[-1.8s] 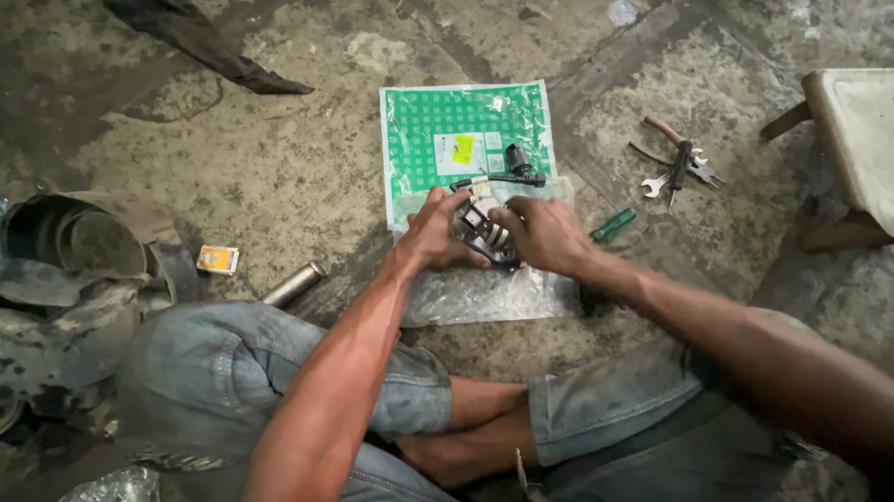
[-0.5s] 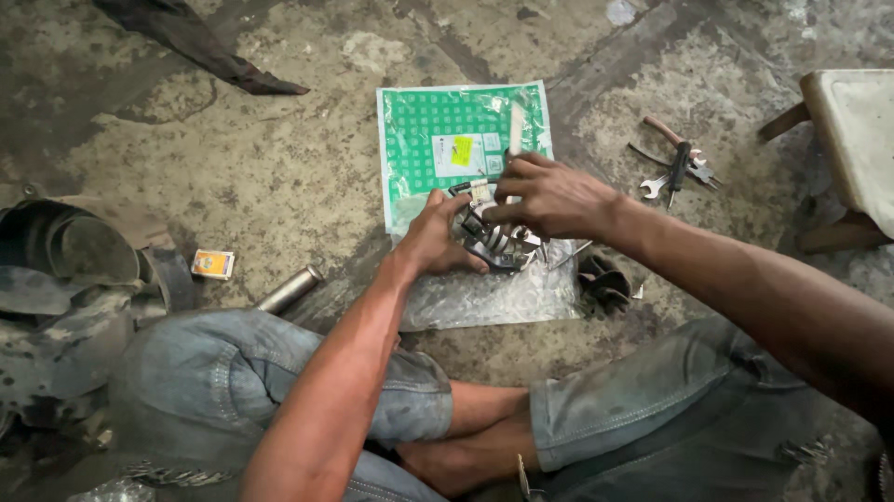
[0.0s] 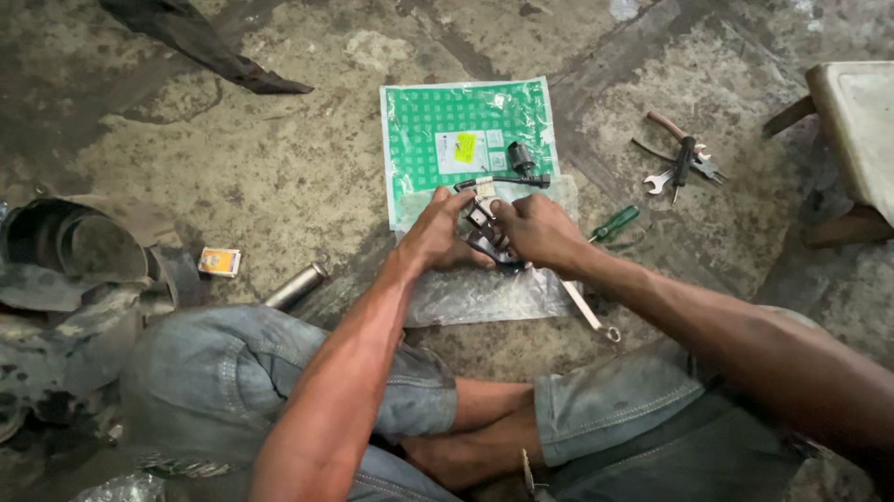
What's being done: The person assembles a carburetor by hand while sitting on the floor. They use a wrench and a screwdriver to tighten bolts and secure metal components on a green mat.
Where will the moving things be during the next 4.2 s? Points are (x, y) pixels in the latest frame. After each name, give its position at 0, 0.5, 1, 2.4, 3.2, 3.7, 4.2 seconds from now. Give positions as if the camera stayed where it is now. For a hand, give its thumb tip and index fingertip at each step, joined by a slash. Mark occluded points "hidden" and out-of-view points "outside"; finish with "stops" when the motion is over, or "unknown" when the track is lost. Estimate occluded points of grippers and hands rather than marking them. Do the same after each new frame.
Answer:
long silver wrench: (576, 298) (545, 147) hidden (538, 158) (538, 157) (580, 201) (586, 228)
left hand: (491, 269)/(469, 190) (477, 256)/(476, 198) (453, 239)/(477, 192) (481, 279)/(471, 200) stops
right hand: (496, 205)/(513, 236) (515, 234)/(494, 216) (492, 220)/(515, 217) (517, 231)/(497, 218) (508, 230)/(480, 216) (494, 249)/(506, 228) (491, 250)/(513, 235)

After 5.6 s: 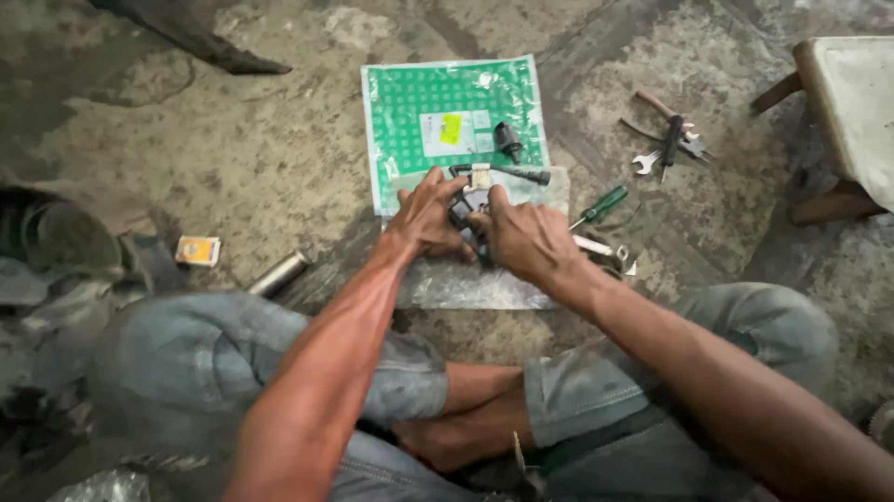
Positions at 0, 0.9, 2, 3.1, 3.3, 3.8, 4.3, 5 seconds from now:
metal carburetor body with black hose: (472, 213) (473, 216) (475, 213) (464, 202) (460, 201) (474, 185) (477, 205) (429, 137)
long silver wrench: (581, 243) (537, 133) (555, 144) (565, 123) (521, 175) (679, 166) (639, 200) (639, 200)
clear bubble wrap sheet: (475, 261) (475, 261) (475, 261) (475, 261) (475, 261) (479, 198) (473, 188) (464, 227)
left hand: (470, 261)/(468, 184) (475, 261)/(468, 177) (482, 259)/(465, 182) (472, 226)/(450, 176) (467, 238)/(456, 179) (467, 207)/(473, 191) (446, 225)/(480, 200) (402, 148)/(414, 130)
right hand: (474, 218)/(503, 207) (500, 224)/(480, 204) (504, 215)/(505, 199) (495, 198)/(487, 181) (513, 181)/(506, 174) (594, 158)/(585, 153) (534, 183)/(535, 179) (497, 232)/(483, 194)

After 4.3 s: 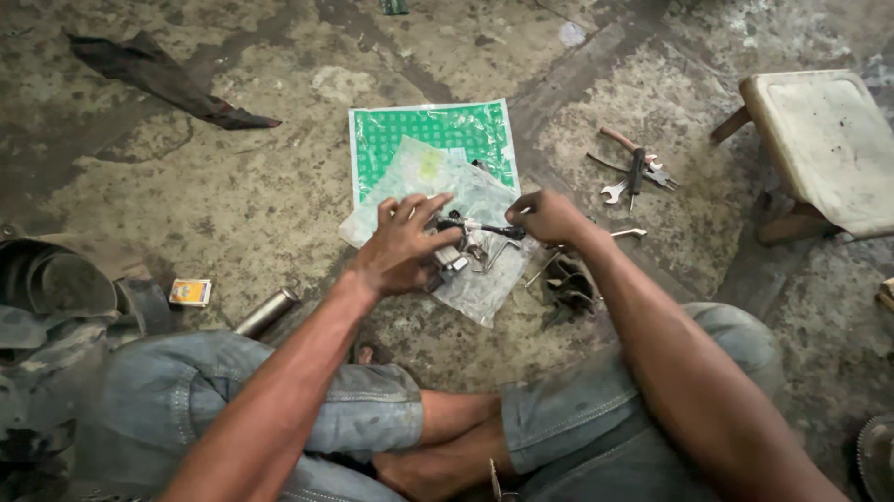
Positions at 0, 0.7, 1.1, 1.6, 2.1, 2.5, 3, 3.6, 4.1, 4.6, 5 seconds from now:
metal carburetor body with black hose: (453, 245) (400, 186) (444, 241) (439, 267) (459, 268) (455, 254) (470, 236) (459, 239) stops
black cylindrical valve part: (479, 167) (479, 167) (479, 167) (483, 177) (522, 176) (546, 183) (545, 187) (531, 192) (507, 206) (468, 198) (462, 192)
clear bubble wrap sheet: (446, 230) (444, 266) (463, 278) stops
left hand: (426, 265)/(456, 240) (377, 197)/(386, 180) (423, 250)/(441, 243) (410, 292)/(438, 275) (476, 308)/(475, 272) (508, 270)/(490, 254) (497, 263)/(479, 193) (434, 240)/(451, 186) (499, 211)/(484, 190) (466, 206)/(463, 196) (458, 193)/(456, 190)
right hand: (512, 219)/(514, 215) (478, 269)/(463, 233) (534, 197)/(517, 190) (475, 175)/(500, 158) (527, 164)/(522, 166) (552, 163)/(532, 168) (553, 174)/(506, 170) (527, 168)/(489, 168) (492, 178)/(467, 180) (544, 176)/(530, 166) (504, 188)/(498, 178)

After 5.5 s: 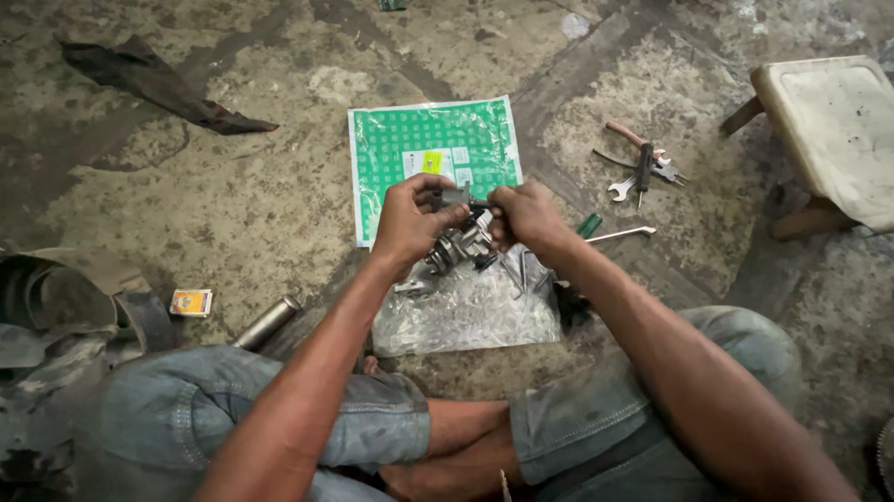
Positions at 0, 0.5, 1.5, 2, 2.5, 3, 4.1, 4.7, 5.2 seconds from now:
black cylindrical valve part: (453, 199) (454, 202) (503, 182) (532, 192) (532, 189) (527, 188) (525, 204) (500, 226) (501, 230)
left hand: (464, 214)/(455, 191) (458, 205)/(452, 189) (425, 179)/(432, 178) (432, 163)/(434, 152) (449, 165)/(451, 161) (448, 184)/(456, 182) (463, 136)/(468, 131) (468, 255)/(450, 243) (477, 256)/(461, 236)
right hand: (492, 191)/(494, 215) (484, 203)/(476, 197) (516, 159)/(490, 164) (503, 186)/(517, 190) (503, 193)/(518, 198) (499, 194)/(516, 197) (508, 177)/(512, 190) (499, 205)/(500, 214) (494, 214)/(504, 219)

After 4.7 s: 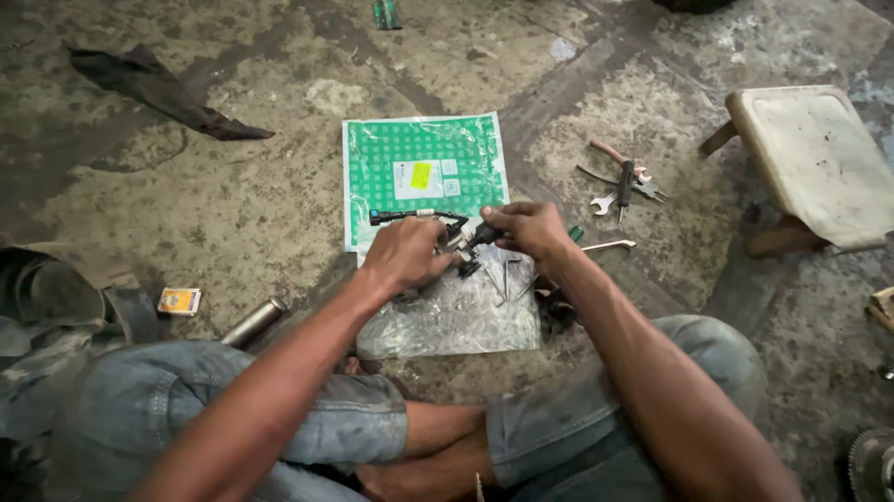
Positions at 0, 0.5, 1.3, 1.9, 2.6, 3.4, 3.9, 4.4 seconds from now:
black cylindrical valve part: (487, 233) (489, 237) (487, 239) (487, 241) (521, 204) (506, 214) (485, 237) (484, 241)
right hand: (486, 212)/(488, 220) (481, 221)/(492, 226) (479, 224)/(492, 230) (477, 229)/(493, 235) (530, 179)/(524, 190) (506, 193)/(511, 200) (474, 222)/(488, 230) (472, 230)/(486, 236)

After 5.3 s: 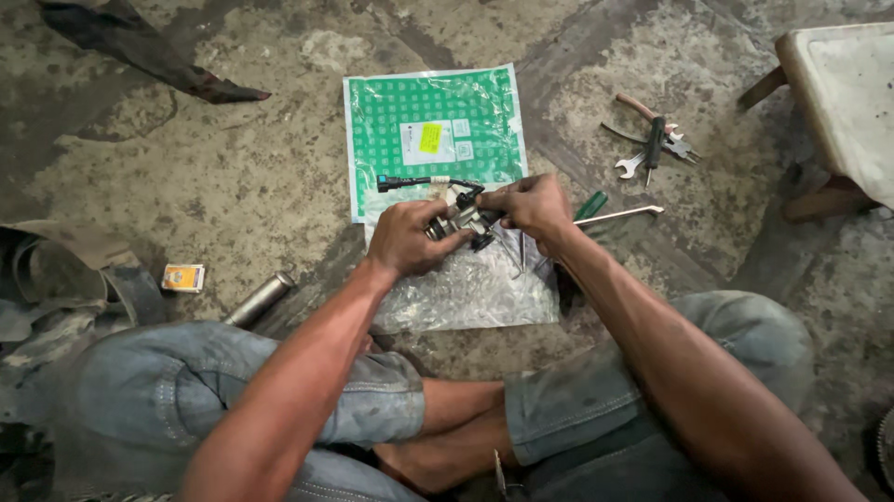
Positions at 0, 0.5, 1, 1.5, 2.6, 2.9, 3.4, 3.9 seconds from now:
left hand: (472, 236)/(449, 223) (426, 152)/(470, 186) (451, 164)/(472, 200) (483, 232)/(477, 214) (489, 231)/(487, 205) (490, 230)/(488, 207) (496, 227)/(490, 206) (502, 225)/(483, 208)
right hand: (479, 200)/(492, 205) (462, 208)/(465, 184) (470, 207)/(468, 193) (507, 219)/(504, 208) (514, 204)/(515, 191) (508, 216)/(495, 210) (500, 218)/(492, 205) (500, 225)/(493, 204)

